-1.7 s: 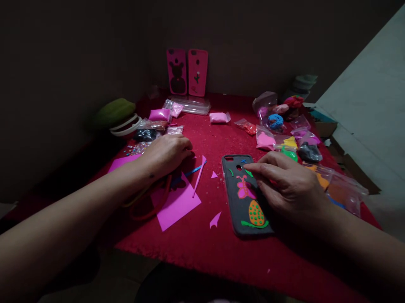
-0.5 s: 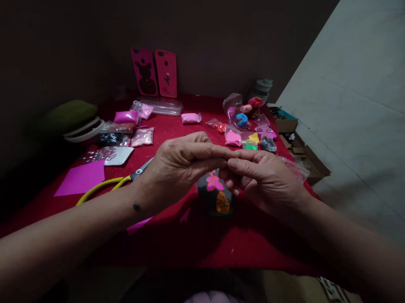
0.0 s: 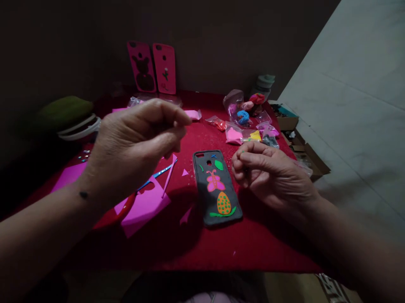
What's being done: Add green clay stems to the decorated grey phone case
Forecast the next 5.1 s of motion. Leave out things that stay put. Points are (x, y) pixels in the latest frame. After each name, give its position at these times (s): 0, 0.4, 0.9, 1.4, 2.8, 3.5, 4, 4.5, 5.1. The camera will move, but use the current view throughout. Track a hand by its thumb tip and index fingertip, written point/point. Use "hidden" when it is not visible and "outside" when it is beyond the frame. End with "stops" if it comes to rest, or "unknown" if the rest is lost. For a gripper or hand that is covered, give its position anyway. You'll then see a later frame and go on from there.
left hand: (184, 135)/(193, 130) (167, 135)/(170, 132) (174, 143)/(179, 141) (177, 145)/(181, 143) stops
right hand: (236, 155)/(244, 157) (234, 155)/(234, 157) (233, 158)/(242, 160) (233, 154)/(233, 159) (235, 156)/(237, 163) (237, 161)/(240, 164) (238, 160)/(236, 164) (238, 163)/(239, 168) (233, 160)/(237, 168)

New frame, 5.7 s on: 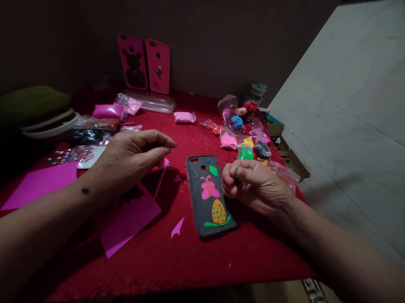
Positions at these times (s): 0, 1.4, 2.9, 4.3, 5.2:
left hand: (174, 150)/(177, 150) (173, 150)/(176, 151) (172, 150)/(175, 150) (170, 151)/(177, 152) (166, 151)/(178, 152)
right hand: (232, 169)/(233, 180) (234, 167)/(230, 178) (230, 169)/(227, 174) (201, 169)/(206, 177) (202, 167)/(202, 178)

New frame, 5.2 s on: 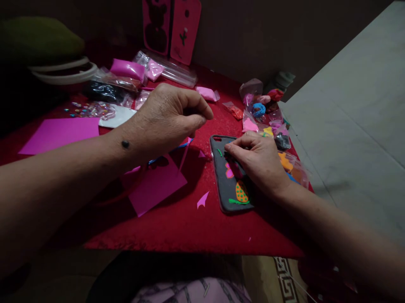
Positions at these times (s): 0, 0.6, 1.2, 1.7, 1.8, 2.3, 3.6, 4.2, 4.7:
right hand: (227, 145)/(228, 156) (227, 145)/(228, 155) (225, 147)/(224, 154) (226, 145)/(227, 154) (228, 145)/(225, 149) (235, 149)/(221, 153) (227, 151)/(219, 154) (229, 148)/(220, 154) (234, 145)/(227, 149)

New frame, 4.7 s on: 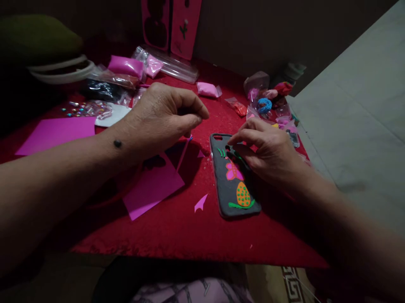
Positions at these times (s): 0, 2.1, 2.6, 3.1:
yellow and red handled scissors: hidden (114, 112) (128, 124) (138, 133)
left hand: (198, 118)/(209, 122) (109, 119)/(109, 104) unknown
right hand: (236, 145)/(229, 149) (258, 161)/(252, 164) (260, 158)/(254, 159) (260, 157)/(253, 157)

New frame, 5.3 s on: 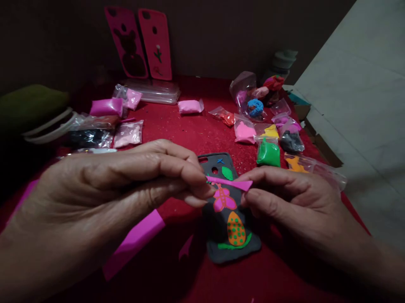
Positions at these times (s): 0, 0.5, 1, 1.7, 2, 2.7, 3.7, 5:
pink sculpting tool: (212, 179) (195, 187) (191, 182) (187, 176) (185, 175) (184, 171) (151, 164) (161, 176)
right hand: (238, 189)/(234, 198) (244, 195)/(249, 212) (239, 185)/(228, 184) (239, 166)/(250, 190) (239, 166)/(251, 191) (238, 167)/(249, 191) (247, 160)/(249, 168) (225, 155)/(218, 155)

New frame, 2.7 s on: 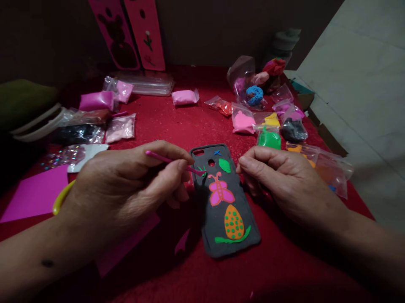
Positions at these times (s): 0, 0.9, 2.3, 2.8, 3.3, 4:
decorated grey phone case: (224, 199) (224, 199) (220, 197) (234, 200) (231, 195) (228, 193)
thin green clay stem: (206, 171) (206, 171) (200, 169) (220, 167) (221, 163) (223, 160)
pink sculpting tool: (176, 163) (141, 157) (150, 170) (147, 139) (153, 142) (157, 201)
left hand: (181, 166)/(195, 173) (149, 126)/(152, 153) (173, 144)/(166, 167) (154, 115)/(148, 136) (171, 146)/(170, 140) (175, 192)/(196, 188)
right hand: (235, 157)/(247, 182) (244, 149)/(247, 158) (220, 145)/(213, 145) (236, 144)/(239, 141) (237, 144)/(238, 139) (234, 148)/(235, 138)

